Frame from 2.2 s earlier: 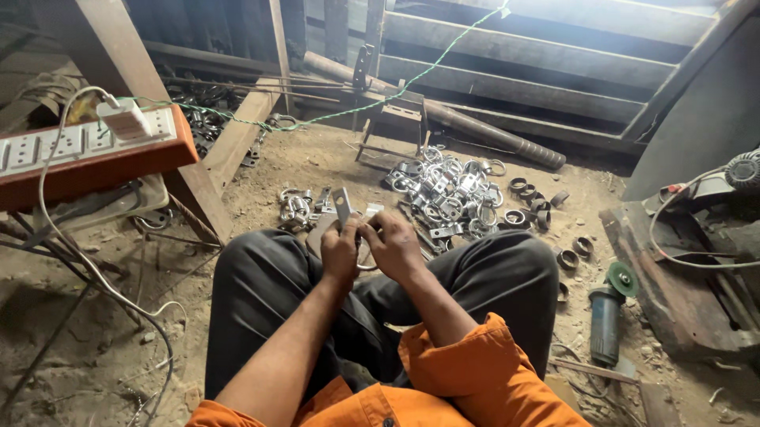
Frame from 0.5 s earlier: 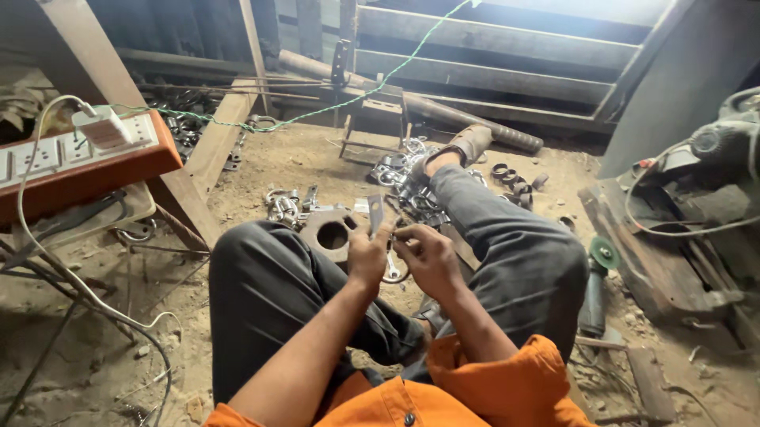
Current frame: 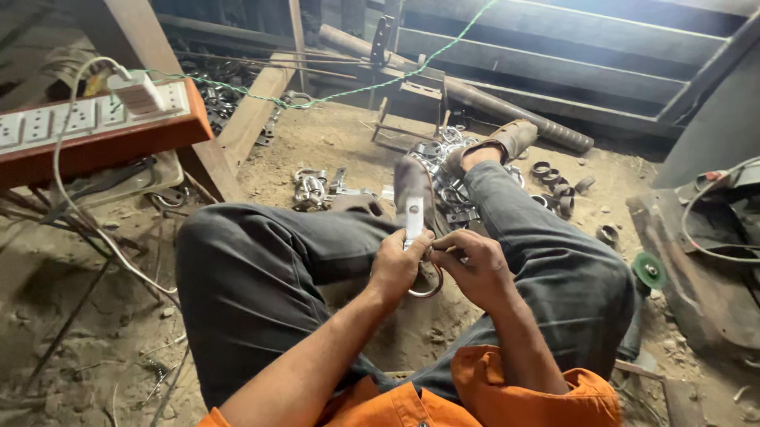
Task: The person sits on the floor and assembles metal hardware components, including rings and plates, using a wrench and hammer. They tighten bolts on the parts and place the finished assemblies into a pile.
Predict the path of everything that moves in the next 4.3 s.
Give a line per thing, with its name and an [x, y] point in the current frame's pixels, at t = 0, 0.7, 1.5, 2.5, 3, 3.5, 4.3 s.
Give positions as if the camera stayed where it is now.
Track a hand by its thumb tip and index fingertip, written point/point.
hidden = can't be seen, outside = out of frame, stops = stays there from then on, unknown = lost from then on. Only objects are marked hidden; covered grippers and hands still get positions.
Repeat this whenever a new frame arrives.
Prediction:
steel ring and plate hanger assembly: [419, 247] [415, 243] [396, 236] [387, 230] [373, 219] [374, 219] [368, 221]
left hand: [428, 232]/[428, 239] [420, 231]/[423, 242] [398, 229]/[395, 246] [385, 217]/[383, 235] [370, 207]/[377, 222] stops
right hand: [434, 256]/[436, 245] [425, 248]/[427, 240] [403, 240]/[407, 236] [415, 230]/[415, 233] [415, 256]/[427, 256] [414, 261]/[428, 261] [412, 262]/[427, 262]

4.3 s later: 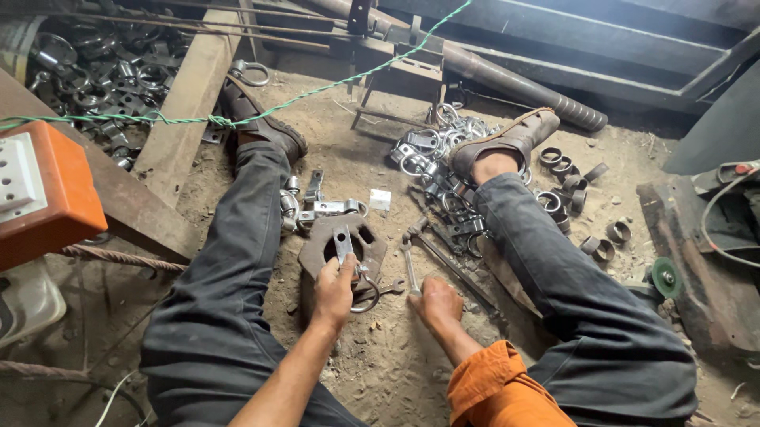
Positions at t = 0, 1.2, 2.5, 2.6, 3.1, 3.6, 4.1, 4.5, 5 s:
steel ring and plate hanger assembly: [354, 268] [352, 266] [377, 281] [377, 280] [367, 267] [372, 274] [392, 307] [384, 292] [377, 278]
silver open-end wrench: [410, 268] [423, 266] [415, 299] [415, 299] [400, 297] [423, 290] [424, 300] [423, 303] [409, 309]
left hand: [352, 254]/[359, 267] [346, 252]/[358, 264] [401, 312]/[393, 278] [401, 309]/[390, 278] [394, 285]/[374, 264] [399, 299]/[387, 269] [398, 341]/[406, 309] [403, 329]/[399, 292] [400, 308]/[383, 283]
right hand: [409, 297]/[426, 294] [442, 297]/[427, 302] [414, 309]/[409, 295] [413, 308]/[410, 295] [403, 307]/[394, 311] [423, 299]/[422, 303] [425, 310]/[422, 298] [422, 307]/[435, 308] [413, 307]/[420, 331]

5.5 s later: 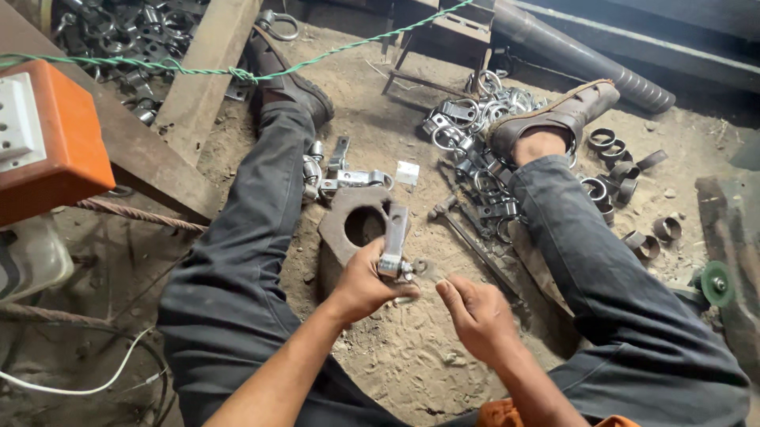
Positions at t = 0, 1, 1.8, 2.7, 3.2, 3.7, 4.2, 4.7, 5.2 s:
steel ring and plate hanger assembly: [393, 259] [401, 255] [410, 286] [411, 278] [408, 267] [402, 259] [404, 264] [425, 284] [499, 249]
silver open-end wrench: [442, 281] [418, 293] [445, 291] [442, 297] [434, 298] [453, 272] [434, 269] [458, 260] [535, 246]
left hand: [421, 292]/[410, 253] [414, 266]/[400, 252] [416, 323]/[424, 290] [427, 316]/[423, 278] [432, 304]/[415, 265] [416, 276]/[415, 257] [397, 258]/[414, 246] [409, 290]/[433, 254] [409, 287]/[409, 286]
right hand: [437, 287]/[450, 305] [425, 294]/[431, 326] [441, 296]/[465, 301] [440, 296]/[458, 311] [439, 295]/[452, 321] [431, 290]/[434, 284] [425, 284]/[420, 293] [443, 272]/[433, 274] [504, 254]/[499, 253]

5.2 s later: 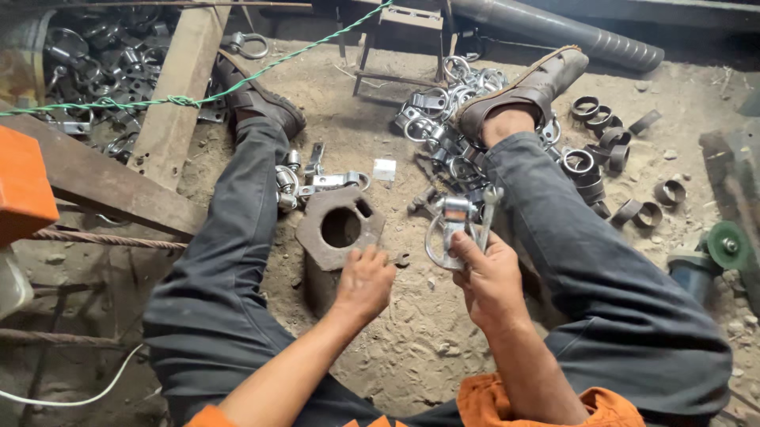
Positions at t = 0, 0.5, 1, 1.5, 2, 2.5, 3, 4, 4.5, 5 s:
steel ring and plate hanger assembly: [452, 231] [476, 232] [479, 233] [461, 236] [458, 238] [441, 247] [411, 258] [412, 268] [419, 269] [420, 262]
silver open-end wrench: [487, 223] [516, 225] [518, 228] [501, 229] [494, 231] [473, 237] [440, 247] [429, 255] [433, 253] [438, 247]
dark open-end wrench: [395, 262] [395, 262] [398, 267] [367, 273] [370, 282] [374, 258] [382, 268] [379, 260] [380, 257] [365, 264]
left hand: [385, 280]/[387, 279] [382, 272]/[381, 268] [398, 272]/[394, 267] [367, 252]/[378, 266] [376, 272]/[375, 268] [376, 250]/[389, 252] [382, 255]/[403, 251] [385, 260]/[399, 249] [384, 259]/[393, 244] [360, 238]/[371, 225]
right hand: [457, 236]/[454, 234] [481, 237]/[479, 231] [482, 238]/[482, 232] [466, 242]/[466, 236] [461, 245]/[463, 241] [446, 250]/[446, 249] [414, 267]/[412, 252] [421, 273]/[411, 265] [431, 268]/[421, 267] [428, 265]/[420, 261]

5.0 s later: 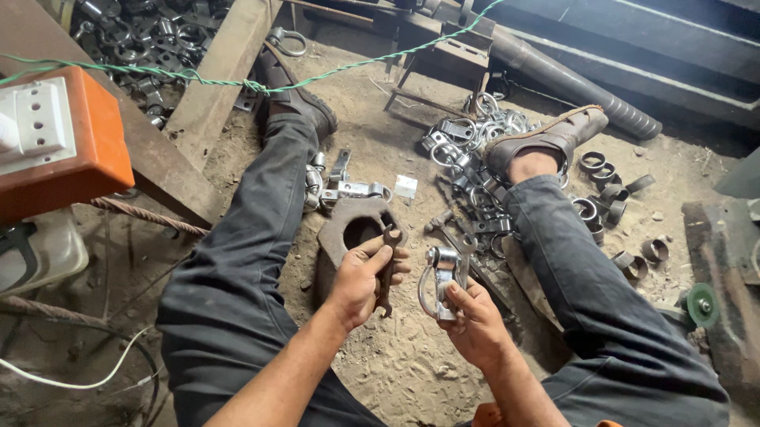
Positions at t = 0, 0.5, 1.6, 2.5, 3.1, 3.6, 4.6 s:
steel ring and plate hanger assembly: [443, 280] [441, 281] [439, 284] [447, 270] [433, 275] [431, 281] [401, 260]
silver open-end wrench: [463, 268] [464, 270] [466, 276] [471, 277] [454, 286] [435, 309] [437, 305]
dark open-end wrench: [387, 274] [388, 263] [404, 271] [404, 287] [403, 288] [387, 316] [389, 316]
left hand: [389, 248]/[400, 236] [393, 250]/[401, 236] [417, 281]/[424, 256] [414, 273]/[429, 255] [410, 275]/[422, 255] [408, 266]/[413, 280] [397, 255]/[407, 271]
right hand: [452, 284]/[442, 279] [449, 287]/[439, 275] [448, 294]/[439, 285] [451, 289]/[446, 275] [447, 288]/[449, 271] [455, 289]/[439, 278] [431, 301]/[445, 256]

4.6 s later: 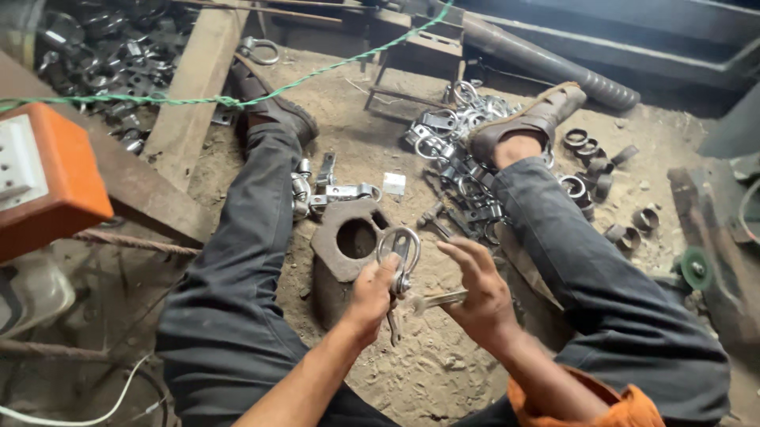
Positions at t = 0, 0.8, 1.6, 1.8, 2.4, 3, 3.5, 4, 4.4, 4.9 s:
steel ring and plate hanger assembly: [399, 259] [409, 269] [401, 263] [391, 255] [383, 247] [409, 269] [407, 275] [390, 254] [397, 258] [386, 247]
silver open-end wrench: [439, 300] [436, 284] [427, 298] [412, 298] [424, 296] [436, 292] [425, 297] [402, 308] [404, 311] [420, 288]
dark open-end wrench: [393, 316] [395, 333] [394, 322] [390, 317] [383, 326] [377, 333] [379, 333] hidden hidden hidden
left hand: [395, 255]/[406, 269] [398, 257]/[412, 274] [390, 259]/[402, 270] [381, 255]/[396, 262] [376, 252]/[385, 258] [402, 264]/[411, 281] [394, 264]/[404, 279] [376, 262]/[379, 273] [381, 265]/[382, 274] [378, 249]/[384, 259]
right hand: [433, 296]/[441, 251] [438, 288]/[435, 275] [423, 298]/[437, 316] [415, 299]/[424, 326] [426, 299]/[433, 323] [437, 296]/[447, 293] [426, 296]/[442, 300] [408, 307]/[411, 345] [413, 309]/[418, 351] [426, 290]/[426, 320]

